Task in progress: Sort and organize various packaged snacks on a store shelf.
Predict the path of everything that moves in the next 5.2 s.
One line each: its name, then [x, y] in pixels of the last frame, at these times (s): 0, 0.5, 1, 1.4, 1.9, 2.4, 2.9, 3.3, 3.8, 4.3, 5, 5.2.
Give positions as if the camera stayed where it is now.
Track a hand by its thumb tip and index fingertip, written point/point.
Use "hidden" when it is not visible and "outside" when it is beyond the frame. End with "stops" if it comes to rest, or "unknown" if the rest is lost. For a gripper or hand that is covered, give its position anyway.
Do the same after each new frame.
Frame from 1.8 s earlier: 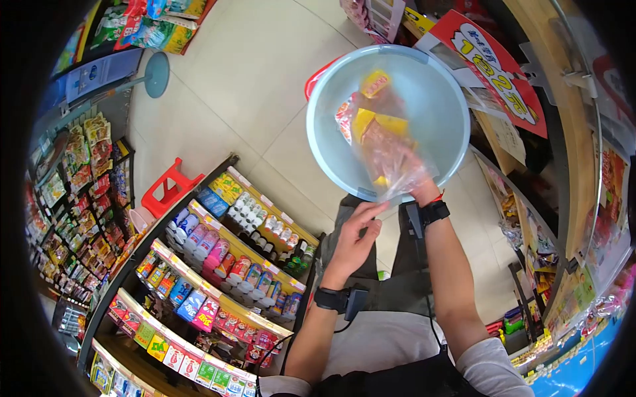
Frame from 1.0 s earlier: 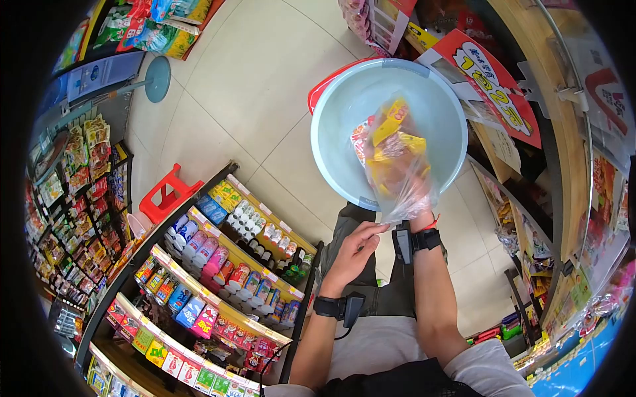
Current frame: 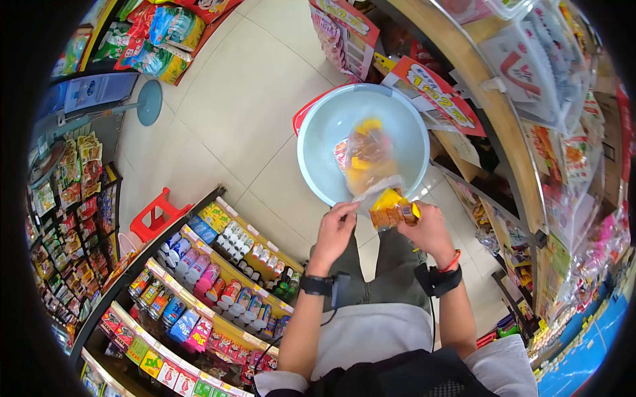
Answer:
bunch of yellow snack packets: [393, 209] [411, 378] [529, 353] [532, 355] [536, 358] [565, 330] [573, 326] [569, 332] [568, 330] [571, 321] [586, 310] [579, 297]
left hand: [353, 215]/[357, 205] [378, 363]/[409, 354] [470, 350]/[476, 344] [519, 363]/[527, 346] [537, 370]/[544, 360] [566, 338]/[568, 330] [571, 335]/[578, 319] [570, 335]/[573, 319] [572, 329]/[570, 319] [572, 326]/[576, 316] [580, 314]/[585, 301] [566, 306]/[569, 297]
right hand: [403, 222]/[409, 212] [434, 390]/[425, 374] [526, 382]/[538, 358] [529, 367]/[534, 352] [528, 367]/[531, 358] [557, 347]/[563, 337] [566, 339]/[570, 334] [569, 339]/[572, 340] [567, 337]/[573, 337] [569, 330]/[572, 321] [583, 315]/[587, 314] [578, 310]/[585, 307]

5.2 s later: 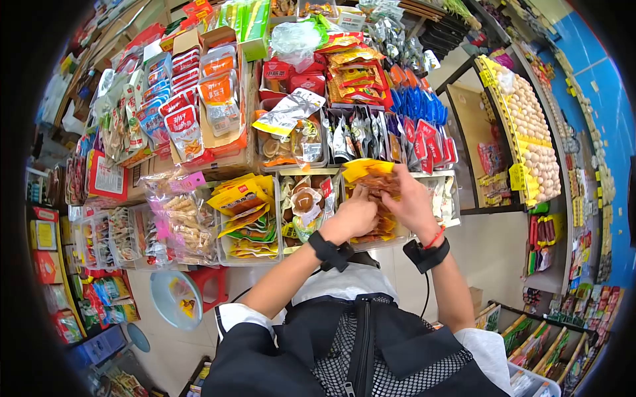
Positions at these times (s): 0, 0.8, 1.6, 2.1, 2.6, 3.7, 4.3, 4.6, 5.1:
bunch of yellow snack packets: [374, 182] [366, 190] [369, 190] [367, 190] [372, 189] [399, 210] hidden hidden hidden
left hand: [373, 215]/[372, 199] [364, 231]/[364, 211] [364, 225]/[364, 222] [369, 225]/[370, 215] [374, 220]/[368, 206] [384, 238]/[381, 221] [283, 353]/[286, 350] [273, 363]/[276, 359] [212, 360]/[210, 354]
right hand: [387, 193]/[394, 172] [367, 192]/[362, 181] [356, 194]/[357, 192] [375, 194]/[375, 192] [390, 198]/[387, 193] [386, 341]/[383, 340] [398, 298]/[396, 300] [357, 308]/[355, 308] [202, 316]/[204, 315]

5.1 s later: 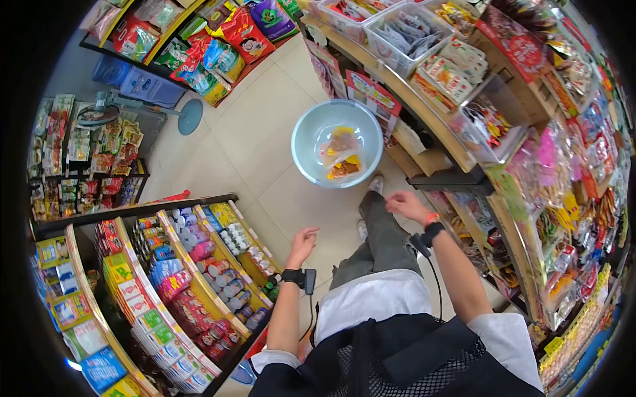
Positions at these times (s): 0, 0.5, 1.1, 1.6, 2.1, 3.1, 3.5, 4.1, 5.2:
bunch of yellow snack packets: [344, 166] [344, 166] [344, 166] [345, 151] [353, 162] [323, 203] [300, 180] [436, 287] [521, 336]
left hand: [313, 236]/[318, 228] [333, 191]/[335, 181] [312, 174]/[319, 166] [323, 181]/[332, 174] [323, 184]/[330, 176] [287, 193]/[310, 168] [269, 191]/[290, 183] [436, 328]/[448, 305] [543, 344]/[536, 331]
right hand: [389, 201]/[386, 201] [342, 179]/[343, 178] [337, 168]/[341, 159] [338, 148]/[344, 144] [346, 157]/[350, 160] [317, 195]/[322, 192] [349, 193]/[357, 188] [477, 316]/[484, 296] [537, 342]/[538, 333]

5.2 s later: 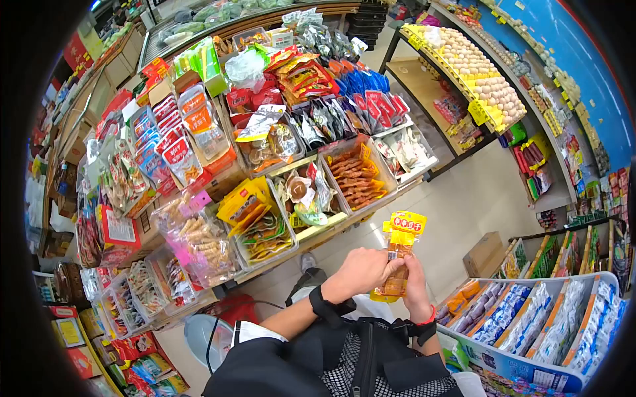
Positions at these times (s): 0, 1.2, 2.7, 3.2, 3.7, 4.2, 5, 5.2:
bunch of yellow snack packets: [399, 258] [359, 182] [375, 181] [375, 183] [368, 186] [370, 189] hidden hidden
left hand: [401, 261]/[380, 266] [368, 193]/[352, 169] [368, 203]/[363, 192] [369, 199]/[371, 179] [366, 198]/[367, 187] [367, 201]/[365, 185] [295, 324]/[292, 321] [320, 360]/[322, 358]
right hand: [404, 255]/[395, 247] [374, 191]/[365, 176] [401, 178]/[391, 169] [399, 184]/[394, 177] [390, 195]/[381, 180] [388, 205]/[380, 181] [373, 249]/[374, 250] [378, 266]/[379, 267]

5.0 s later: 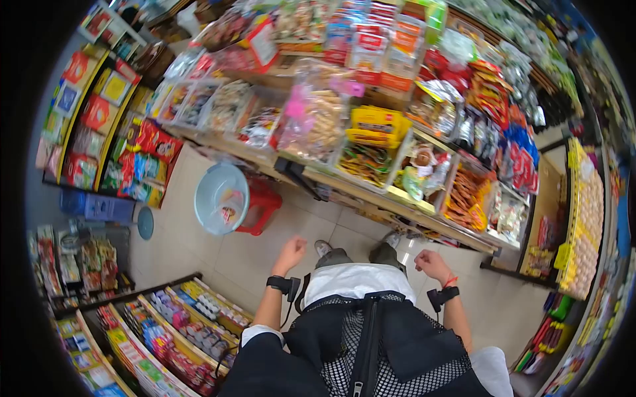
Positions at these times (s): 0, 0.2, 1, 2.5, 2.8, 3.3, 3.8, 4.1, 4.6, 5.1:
clear plastic bag: [229, 205] [229, 205] [229, 205] [235, 215] [237, 216] [244, 219] [240, 221] [230, 213] [230, 203] [230, 203]
single yellow snack packet: [228, 212] [228, 212] [228, 212] [232, 199] [236, 201] [238, 203] [235, 207] [226, 208] [219, 212] [225, 218]
bunch of red-and-white snack packets: hidden hidden [218, 201] [216, 202] [216, 203] [218, 204] [213, 207] [212, 209] [199, 216] [200, 220]
left hand: [304, 246]/[304, 242] [278, 292]/[280, 292] [238, 251]/[243, 249] [224, 215]/[225, 212] [221, 211]/[219, 208] [225, 211]/[225, 209] [215, 211]/[214, 207] [210, 220]/[213, 212] [199, 225]/[202, 229] [204, 228]/[208, 238]
right hand: [417, 259]/[416, 261] [399, 277]/[399, 279] [299, 212]/[301, 216] [232, 216]/[235, 206] [230, 214]/[236, 208] [233, 208]/[243, 207] [232, 211]/[235, 211] [219, 209]/[227, 207] [210, 210]/[216, 210] [214, 216]/[221, 217]

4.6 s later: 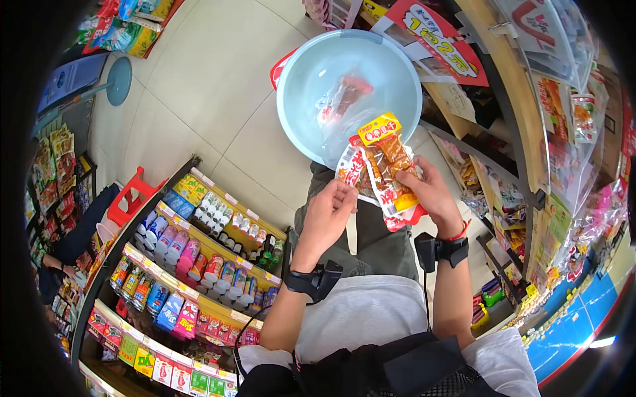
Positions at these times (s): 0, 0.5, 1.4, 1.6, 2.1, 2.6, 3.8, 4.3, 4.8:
single yellow snack packet: [391, 163] [397, 176] [379, 169] [377, 155] [371, 131] stops
bunch of red-and-white snack packets: [374, 181] [374, 192] [351, 194] [336, 200] [325, 226] [449, 354] [525, 340] [555, 328] [574, 316]
left hand: [355, 191]/[352, 194] [365, 200]/[356, 211] [345, 196]/[343, 175] [325, 203]/[326, 184] [316, 228]/[311, 195] [416, 346]/[440, 299] [528, 330]/[538, 316] [553, 324]/[560, 309] [576, 296]/[574, 290]
right hand: [398, 172]/[398, 166] [403, 186]/[399, 181] [386, 177]/[376, 185] [378, 162]/[375, 172] [381, 172]/[373, 165] [484, 334]/[486, 305] [516, 342]/[524, 326] [545, 329]/[550, 317] [560, 322]/[568, 321]

